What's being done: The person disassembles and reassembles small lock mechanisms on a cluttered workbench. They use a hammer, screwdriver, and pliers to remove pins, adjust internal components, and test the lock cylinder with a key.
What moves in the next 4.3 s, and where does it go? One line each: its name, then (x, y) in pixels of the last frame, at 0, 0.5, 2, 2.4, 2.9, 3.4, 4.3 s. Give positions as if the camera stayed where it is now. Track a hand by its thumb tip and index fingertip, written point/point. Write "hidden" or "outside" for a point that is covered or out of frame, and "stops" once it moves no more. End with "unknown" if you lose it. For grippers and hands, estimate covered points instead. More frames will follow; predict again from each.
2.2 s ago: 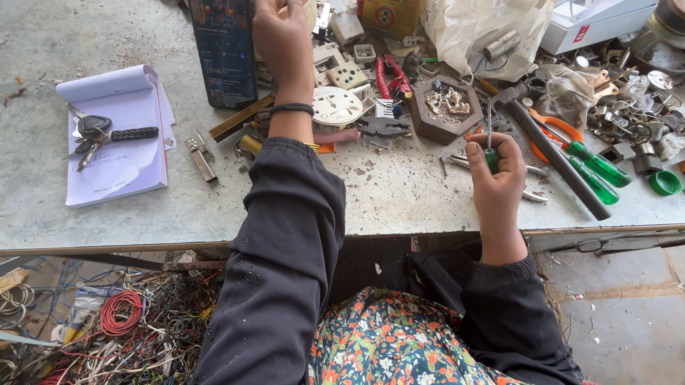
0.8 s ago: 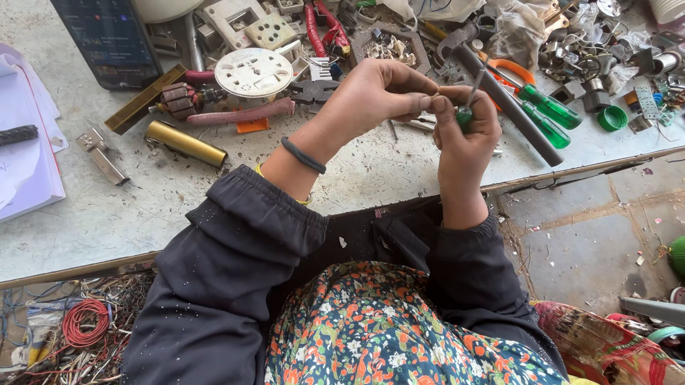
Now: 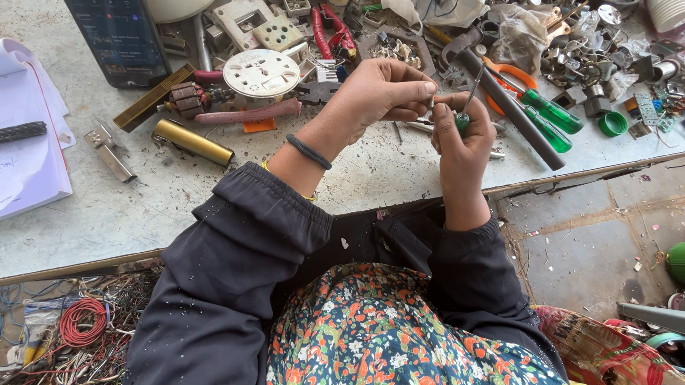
green-handled screwdriver: (464, 113) (473, 112) (467, 114) (468, 114) (464, 112) (466, 110) (476, 99)
small metal contact piece: (431, 102) (437, 102) (435, 105) (435, 106) (435, 104) (406, 58) hidden
left hand: (430, 87)/(427, 86) (431, 87)/(432, 90) (429, 93)/(432, 96) (431, 93)/(432, 98) (429, 90)/(430, 95) (398, 46)/(394, 37) (383, 19)/(383, 7)
right hand: (441, 105)/(441, 105) (456, 100)/(446, 107) (448, 104)/(441, 110) (454, 106)/(446, 112) (447, 111)/(447, 109) (447, 104)/(445, 105) (466, 97)/(480, 81)

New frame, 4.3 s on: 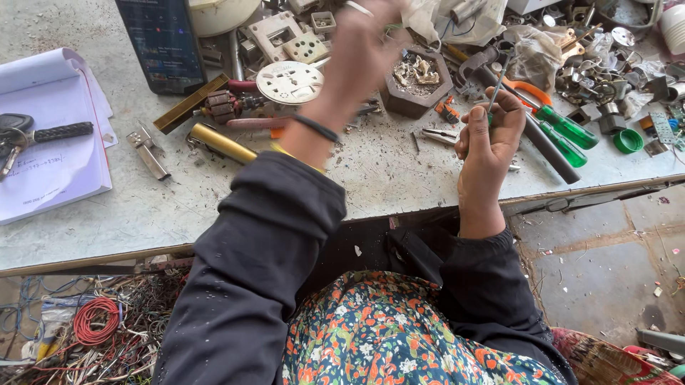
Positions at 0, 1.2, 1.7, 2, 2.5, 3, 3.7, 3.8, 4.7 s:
green-handled screwdriver: (489, 110) (472, 114) (469, 116) (450, 117) (517, 131) (517, 153) stops
dark-handled hammer: (528, 126) (528, 126) (528, 126) (528, 126) (528, 126) (519, 110) (486, 108) (473, 107) (466, 118)
left hand: (402, 39)/(402, 28) (408, 84)/(428, 70) (414, 77)/(432, 70) (417, 86)/(426, 76) (407, 77)/(420, 69) (409, 83)/(407, 71) (418, 88)/(410, 81) (416, 87)/(409, 81) (412, 86)/(409, 77)
right hand: (480, 107)/(493, 93) (450, 115)/(469, 96) (447, 114)/(465, 94) (447, 112)/(463, 95) (508, 138)/(514, 116) (518, 126)/(529, 108) (489, 129)/(495, 97) (479, 131)/(485, 93) (474, 139)/(469, 109)

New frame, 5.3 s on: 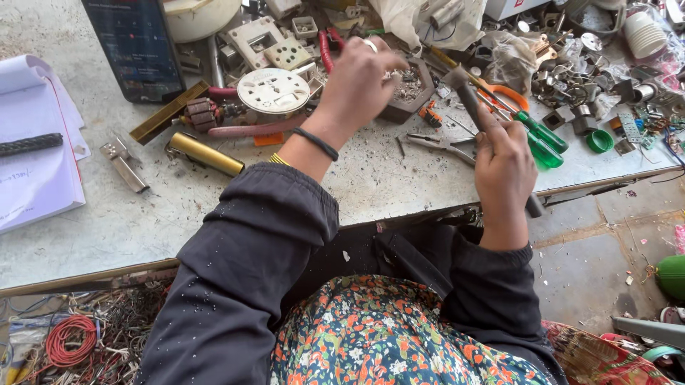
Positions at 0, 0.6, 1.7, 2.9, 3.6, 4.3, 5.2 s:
dark-handled hammer: (484, 126) (497, 117) (477, 109) (458, 116) (497, 117) (524, 131) (524, 131)
left hand: (396, 77)/(402, 69) (403, 83)/(410, 82) (384, 68)/(404, 50) (383, 75)/(402, 52) (408, 89)/(400, 88) (383, 51)/(383, 47) (386, 44)/(383, 38)
right hand: (482, 136)/(483, 108) (487, 115)/(493, 90) (479, 121)/(474, 90) (459, 130)/(449, 104) (491, 116)/(492, 97) (431, 109)/(420, 113) (427, 75)/(408, 70)

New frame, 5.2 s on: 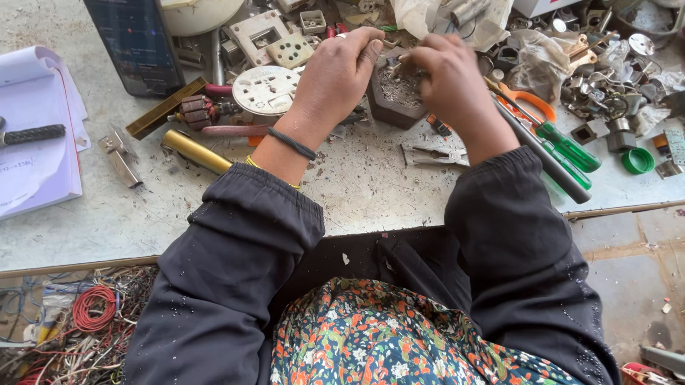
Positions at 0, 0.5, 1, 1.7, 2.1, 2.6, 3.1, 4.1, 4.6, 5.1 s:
small black mechanism block: hidden hidden hidden hidden hidden hidden hidden hidden outside (435, 13)
cream plastic bag of parts: (452, 18) (452, 18) (452, 18) (452, 18) (452, 18) (452, 18) outside outside outside outside
left hand: (380, 43)/(377, 36) (376, 43)/(376, 33) (391, 66)/(393, 55) (384, 58)/(390, 40) (395, 75)/(413, 62) (400, 75)/(399, 53) (440, 20)/(447, 24) (416, 19)/outside (432, 10)/outside (424, 22)/outside
right hand: (428, 76)/(408, 70) (422, 73)/(389, 49) (423, 72)/(404, 63) (484, 24)/(465, 13) (449, 2)/outside (457, 29)/(456, 21) (447, 15)/outside outside outside (431, 41)/outside

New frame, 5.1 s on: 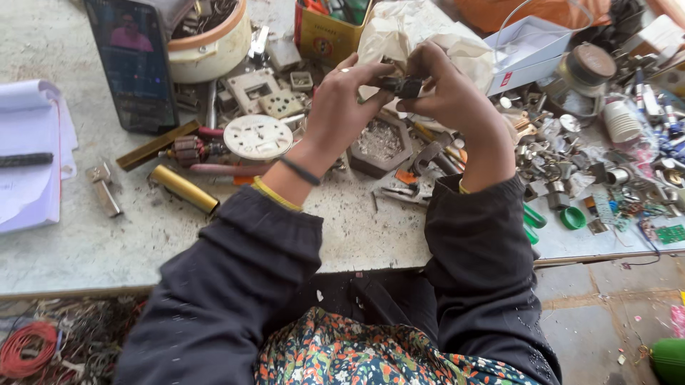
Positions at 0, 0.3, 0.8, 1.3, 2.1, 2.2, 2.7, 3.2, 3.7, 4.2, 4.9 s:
dark-handled hammer: (449, 168) (449, 168) (449, 168) (449, 168) (449, 168) (449, 168) (449, 168) (449, 168) (449, 168) (468, 179) (416, 154)
small black mechanism block: (402, 86) (371, 121) (368, 122) (371, 125) (355, 107) (357, 104) (352, 99) (361, 111) (367, 125) (360, 130) (358, 127)
left hand: (393, 92)/(399, 72) (354, 126)/(360, 113) (362, 133)/(363, 113) (360, 133)/(363, 112) (352, 117)/(352, 96) (350, 117)/(350, 93) (348, 112)/(349, 88) (356, 126)/(358, 98) (362, 135)/(361, 116) (363, 142)/(347, 131) (365, 139)/(352, 130)
right hand: (400, 106)/(408, 69) (390, 143)/(379, 106) (392, 130)/(386, 111) (382, 111)/(383, 111) (366, 124)/(370, 98) (366, 124)/(367, 91) (364, 111)/(366, 91) (371, 122)/(371, 92) (388, 122)/(388, 112) (451, 174)/(459, 160) (423, 154)/(424, 138)

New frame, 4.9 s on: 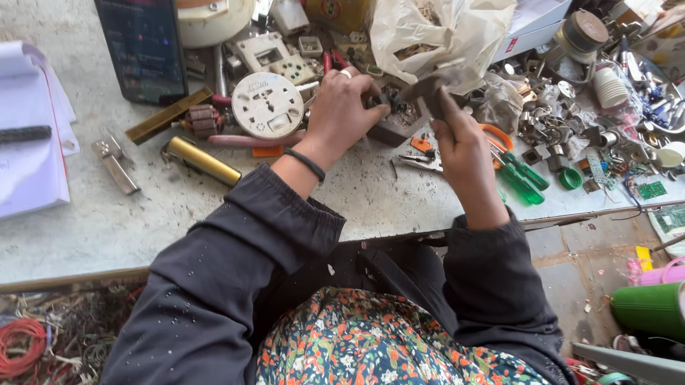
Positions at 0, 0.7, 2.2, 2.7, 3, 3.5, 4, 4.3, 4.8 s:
green-handled screwdriver: (487, 194) (487, 194) (487, 194) (487, 194) (487, 194) (487, 194) (483, 178) (496, 181) (464, 187)
dark-handled hammer: (447, 126) (451, 136) (457, 127) (471, 126) (472, 144) (480, 152) stops
small black mechanism block: (380, 99) (388, 104) (384, 102) (405, 78) (386, 60) (390, 76) (369, 76) (395, 97) (431, 128)
left hand: (386, 112)/(373, 103) (388, 113)/(374, 104) (385, 107)/(372, 95) (391, 92)/(383, 84) (375, 80)/(365, 66) (375, 88)/(379, 71) (374, 94)/(376, 63) (398, 110)/(397, 88) (432, 148)/(438, 110)
right hand: (446, 126)/(448, 110) (460, 132)/(465, 113) (437, 124)/(441, 92) (454, 129)/(461, 102) (464, 150)/(471, 128) (489, 163)/(488, 142) (484, 180)/(485, 173) (495, 188)/(496, 180) (445, 192)/(457, 162)

